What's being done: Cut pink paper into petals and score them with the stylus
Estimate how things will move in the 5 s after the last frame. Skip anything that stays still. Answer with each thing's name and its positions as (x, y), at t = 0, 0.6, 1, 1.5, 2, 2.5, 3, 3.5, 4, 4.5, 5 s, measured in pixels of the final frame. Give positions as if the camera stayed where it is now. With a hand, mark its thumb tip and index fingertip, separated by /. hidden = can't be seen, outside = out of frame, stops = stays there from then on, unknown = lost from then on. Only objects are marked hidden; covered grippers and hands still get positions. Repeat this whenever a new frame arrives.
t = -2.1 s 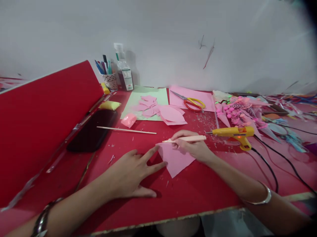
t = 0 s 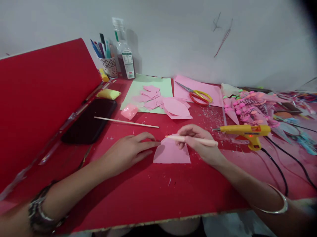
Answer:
cream plastic stylus: (192, 140) (182, 159) (181, 159) (181, 155) (183, 157) (178, 152) (177, 152) (181, 144) (193, 133) (200, 129) (182, 152)
left hand: (148, 149)/(158, 146) (152, 157)/(158, 152) (151, 156)/(159, 151) (152, 156)/(158, 149) (152, 156)/(159, 151) (152, 157)/(160, 151) (153, 158)/(160, 149) (153, 156)/(159, 149) (155, 156)/(158, 151) (154, 156)/(159, 151) (153, 160)/(158, 154)
right hand: (184, 138)/(180, 135) (172, 163)/(171, 163) (171, 164)/(170, 164) (171, 156)/(172, 158) (174, 159)/(168, 161) (167, 162)/(164, 162) (167, 163)/(163, 162) (170, 150)/(167, 149) (181, 136)/(181, 137) (189, 133)/(190, 135) (170, 161)/(167, 161)

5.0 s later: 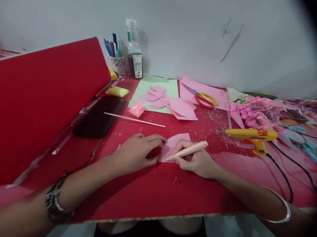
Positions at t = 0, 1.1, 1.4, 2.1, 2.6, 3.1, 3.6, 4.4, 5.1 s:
cream plastic stylus: (188, 151) (199, 134) (204, 130) (187, 151) (193, 139) (201, 131) (191, 152) (193, 148) (199, 135)
right hand: (175, 159)/(173, 159) (186, 138)/(186, 138) (193, 133)/(192, 134) (176, 160)/(172, 159) (181, 143)/(178, 144) (189, 133)/(188, 133) (181, 158)/(176, 160) (180, 155)/(177, 157) (187, 139)/(187, 141)

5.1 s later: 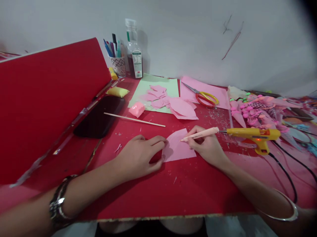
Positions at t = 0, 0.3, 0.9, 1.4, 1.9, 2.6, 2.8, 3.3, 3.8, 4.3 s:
cream plastic stylus: (200, 134) (204, 130) (194, 148) (196, 145) (203, 133) (197, 147) (197, 147) (202, 138) (207, 130) (200, 143)
right hand: (187, 138)/(188, 141) (192, 133)/(193, 135) (183, 157)/(181, 159) (183, 153)/(184, 155) (190, 138)/(191, 140) (186, 156)/(187, 157) (185, 157)/(186, 158) (189, 144)/(190, 147) (195, 136)/(197, 138) (187, 154)/(191, 155)

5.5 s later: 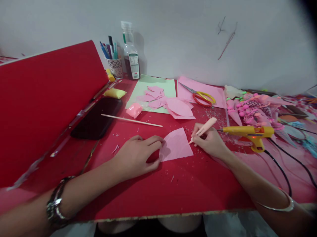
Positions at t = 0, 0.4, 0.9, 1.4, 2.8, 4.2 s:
cream plastic stylus: (203, 130) (198, 140) (199, 137) (203, 131) (203, 134) (199, 136)
right hand: (193, 138)/(195, 139) (188, 150)/(191, 151) (188, 147)/(191, 147) (194, 140)/(196, 141) (193, 143)/(196, 145) (191, 146)/(195, 148)

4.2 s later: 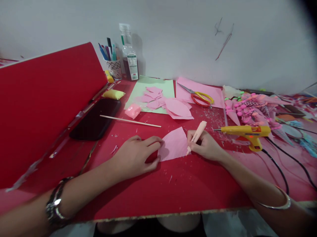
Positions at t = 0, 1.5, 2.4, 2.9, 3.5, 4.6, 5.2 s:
cream plastic stylus: (197, 136) (188, 146) (195, 147) (191, 151) (191, 141) (191, 146) (187, 150)
left hand: (157, 156)/(160, 150) (159, 160)/(168, 150) (166, 184)/(172, 166) (165, 179)/(172, 164) (161, 179)/(172, 164) (163, 178)/(167, 169) (163, 176)/(166, 171)
right hand: (190, 146)/(193, 147) (181, 144)/(180, 139) (182, 147)/(185, 153) (177, 151)/(182, 158) (178, 140)/(182, 146) (178, 149)/(184, 152) (174, 155)/(178, 159)

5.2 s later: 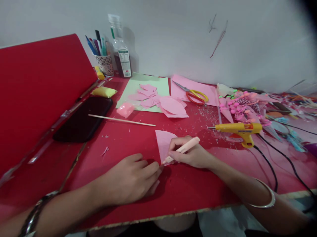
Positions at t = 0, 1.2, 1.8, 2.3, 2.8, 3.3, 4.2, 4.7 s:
cream plastic stylus: (182, 149) (186, 137) (191, 135) (183, 151) (185, 150) (189, 137) (192, 139) (184, 146)
fan-shaped pink paper petal: (169, 145) (171, 147) (171, 147) (170, 146) (170, 146) (170, 147) (165, 140) (164, 139)
left hand: (157, 178)/(160, 172) (153, 175)/(161, 169) (153, 173)/(165, 166) (149, 162)/(158, 159) (149, 163)/(159, 158) (148, 163)/(159, 159) (147, 162)/(157, 153) (144, 162)/(156, 155)
right hand: (169, 156)/(172, 159) (173, 138)/(178, 143) (177, 134)/(180, 139) (170, 155)/(175, 160) (172, 154)/(178, 159) (177, 139)/(181, 144) (177, 137)/(181, 143) (171, 148)/(174, 153)

